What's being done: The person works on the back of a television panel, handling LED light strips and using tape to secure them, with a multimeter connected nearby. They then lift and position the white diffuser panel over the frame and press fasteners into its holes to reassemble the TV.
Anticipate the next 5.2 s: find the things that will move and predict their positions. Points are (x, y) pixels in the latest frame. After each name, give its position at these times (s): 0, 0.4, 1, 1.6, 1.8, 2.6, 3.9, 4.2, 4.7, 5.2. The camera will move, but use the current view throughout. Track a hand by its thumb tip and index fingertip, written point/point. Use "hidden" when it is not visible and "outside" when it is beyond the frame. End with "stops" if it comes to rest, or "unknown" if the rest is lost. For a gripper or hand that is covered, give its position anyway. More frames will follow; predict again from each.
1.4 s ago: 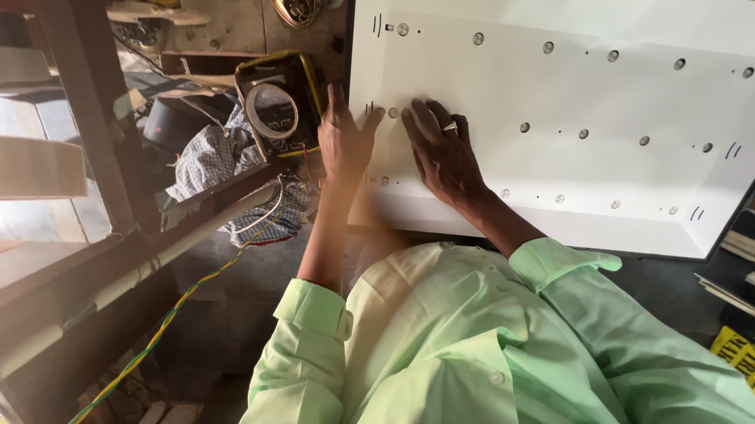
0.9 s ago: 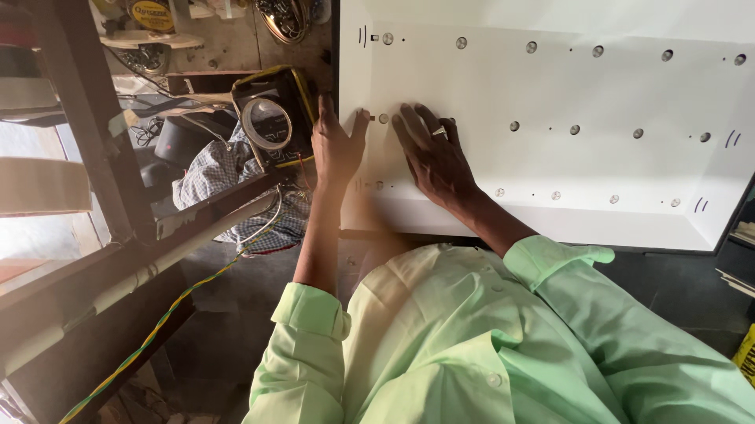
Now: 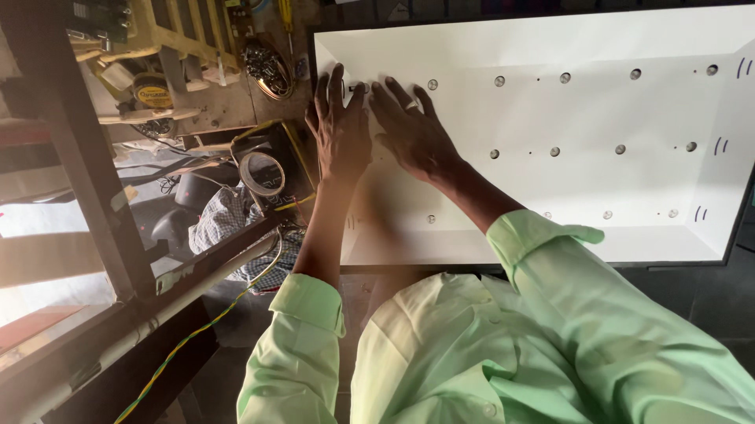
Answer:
white perforated reflector sheet: (526, 146) (523, 144) (526, 145) (533, 145) (534, 144) (534, 150) (538, 148) (541, 150) (554, 150) (549, 150)
left hand: (364, 109)/(362, 84) (360, 112)/(360, 85) (420, 110)/(424, 81) (488, 127)/(496, 86) (490, 128)/(497, 86) (549, 135)/(567, 87) (666, 130)/(702, 83) (683, 131)/(712, 95) (680, 135)/(722, 86) (643, 184)/(683, 142)
right hand: (379, 139)/(371, 95) (376, 134)/(371, 92) (430, 135)/(436, 90) (493, 128)/(511, 84) (497, 135)/(513, 90) (561, 131)/(579, 87) (671, 116)/(710, 82) (683, 122)/(723, 87) (699, 124)/(729, 88) (725, 182)/(732, 152)

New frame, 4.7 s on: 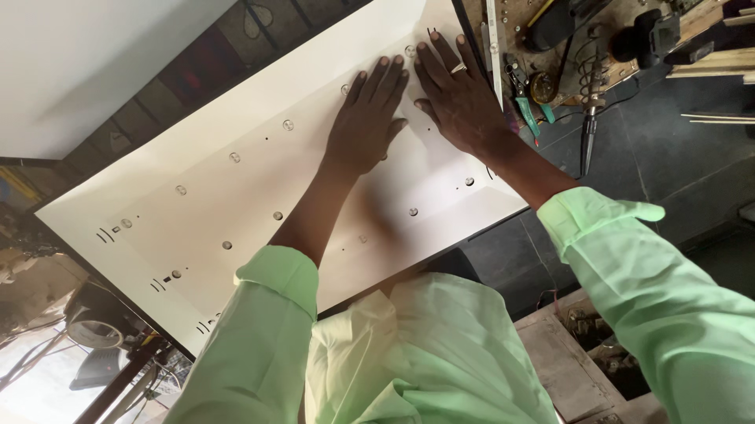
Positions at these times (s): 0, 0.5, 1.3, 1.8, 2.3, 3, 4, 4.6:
left hand: (406, 122)/(403, 68) (412, 172)/(414, 126) (374, 177)/(369, 145) (340, 178)/(342, 175) (324, 189)/(323, 188) (328, 185)/(329, 185) (338, 183)/(339, 182) (369, 158)/(367, 160)
right hand: (417, 104)/(419, 61) (468, 144)/(457, 115) (396, 169)/(381, 152) (393, 157)/(382, 162) (396, 153)/(383, 161) (450, 133)/(440, 133) (441, 129)/(441, 129) (382, 147)/(386, 149)

